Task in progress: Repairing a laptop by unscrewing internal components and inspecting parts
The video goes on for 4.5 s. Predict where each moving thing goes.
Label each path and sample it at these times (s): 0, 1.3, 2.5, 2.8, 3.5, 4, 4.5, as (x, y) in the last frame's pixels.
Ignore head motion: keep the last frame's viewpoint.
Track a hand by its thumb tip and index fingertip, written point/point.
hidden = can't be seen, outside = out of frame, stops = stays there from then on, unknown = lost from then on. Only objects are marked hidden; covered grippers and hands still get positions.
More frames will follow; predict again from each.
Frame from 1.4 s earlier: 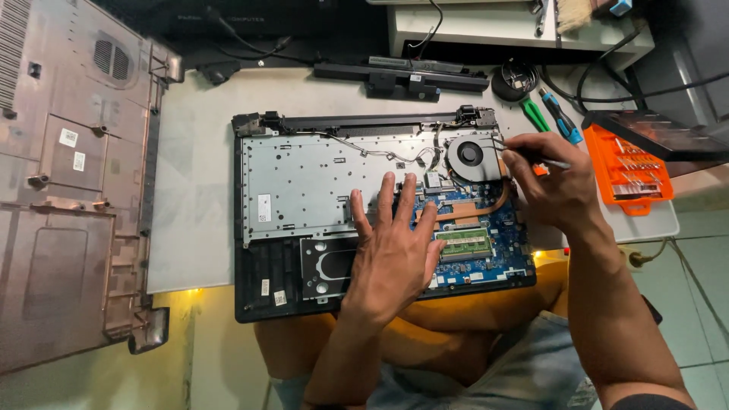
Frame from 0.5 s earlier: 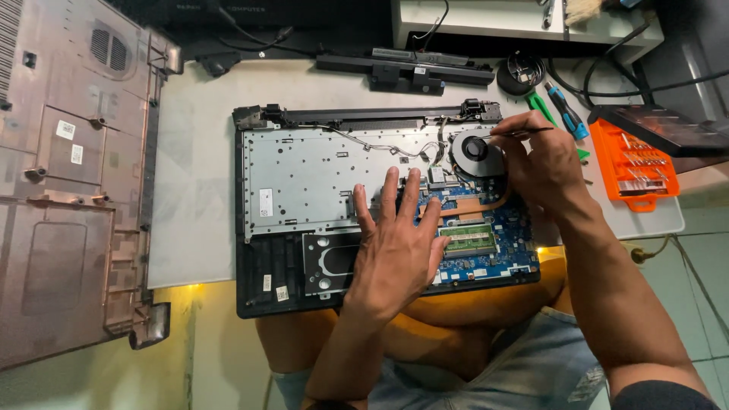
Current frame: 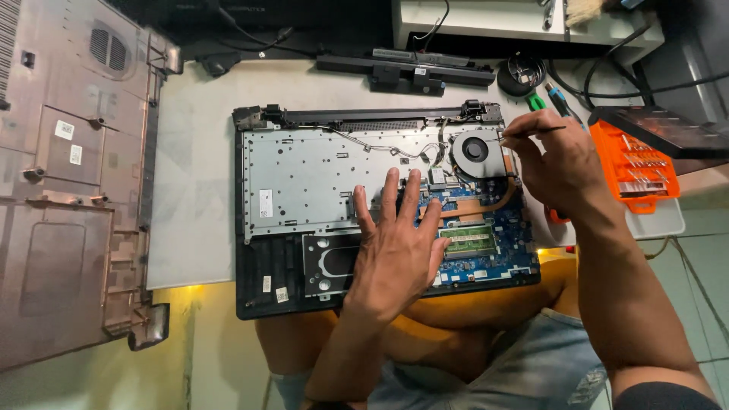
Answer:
black tweezers: (533, 132) (526, 135) (521, 127) (516, 128) (515, 129) (638, 147) (575, 182)
right hand: (511, 136)/(510, 135) (502, 146)/(508, 136) (501, 134)/(501, 127) (494, 139)/(498, 128) (496, 137)/(496, 129) (611, 147)/(612, 144) (588, 197)/(587, 186)

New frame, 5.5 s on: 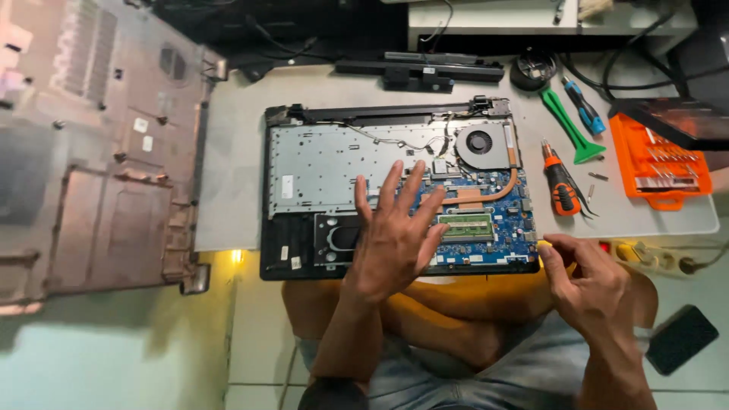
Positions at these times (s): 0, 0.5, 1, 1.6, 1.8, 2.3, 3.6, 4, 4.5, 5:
opened laptop with exposed motherboard: (395, 187) (396, 181) (379, 212) (385, 192) (390, 196) stops
left hand: (446, 232)/(443, 192) (440, 341)/(436, 314) (390, 311)/(369, 301) (461, 262)/(423, 254) (478, 264)/(433, 254) (487, 268)/(434, 258) (529, 258)/(461, 251) (530, 258)/(462, 250) (497, 274)/(461, 257) (493, 272)/(470, 259)
right hand: (542, 248)/(545, 238) (526, 248)/(524, 263) (477, 329)/(486, 342) (514, 260)/(517, 262) (518, 265)/(520, 263) (516, 256)/(519, 261) (525, 262)/(522, 261) stops

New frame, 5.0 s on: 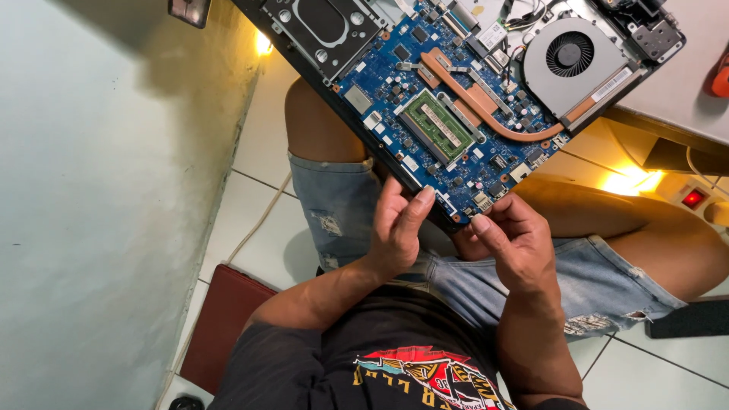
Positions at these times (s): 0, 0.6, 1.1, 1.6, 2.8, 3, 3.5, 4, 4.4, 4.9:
opened laptop with exposed motherboard: (443, 36) (446, 37) (446, 34) (444, 25) (438, 47) (420, 49) (350, 98) (340, 83) (340, 81) (390, 112)
left hand: (434, 196)/(432, 168) (427, 185)/(427, 181) (446, 189)/(434, 159) (434, 175)/(420, 143) (365, 144)/(386, 124) (323, 130)/(352, 104) (166, 28)/(232, 57) (135, 35)/(209, 41) (104, 2)/(184, 9) outside
right hand: (476, 219)/(478, 219) (478, 220)/(479, 219) (467, 208)/(475, 197) (506, 182)/(493, 189) outside (662, 46)/(604, 62) (378, 205)/(368, 182) (274, 189)/(272, 177) (389, 155)/(385, 145) (366, 215)/(358, 200)

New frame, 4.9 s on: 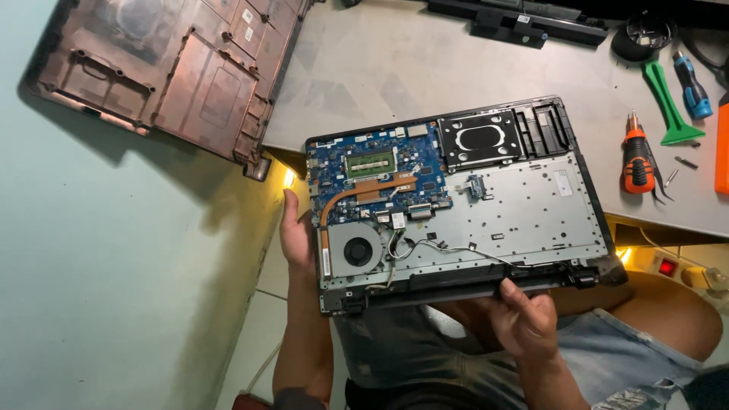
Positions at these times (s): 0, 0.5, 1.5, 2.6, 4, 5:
opened laptop with exposed motherboard: (456, 205) (461, 201) (469, 139) (470, 131) stops
black speaker module with wire: (509, 28) (509, 28) (509, 28) (505, 27) (500, 287) (502, 290)
left hand: (285, 190)/(336, 180) (271, 257)/(318, 223) (286, 135)/(287, 114) (305, 158)/(300, 128) (481, 281)/(482, 280) (487, 294)/(487, 279)
right hand: (506, 284)/(490, 277) (515, 294)/(530, 315) (549, 243)/(600, 228) (529, 32)/(540, 21) (534, 300)/(523, 276) (537, 303)/(537, 287)

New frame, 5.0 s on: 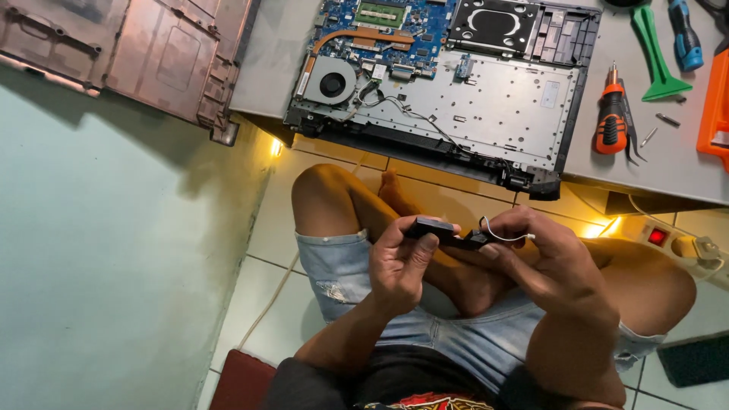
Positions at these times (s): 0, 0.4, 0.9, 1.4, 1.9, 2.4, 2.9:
left hand: (435, 239)/(438, 225) (415, 223)/(426, 213) (402, 216)/(428, 212) (404, 216)/(427, 210) (403, 216)/(425, 208) (402, 216)/(426, 209) (407, 222)/(421, 209)
right hand: (491, 250)/(491, 234) (472, 259)/(485, 219) (471, 250)/(478, 214) (473, 249)/(480, 213) (472, 255)/(481, 217) (470, 253)/(479, 215) (477, 248)/(480, 209)

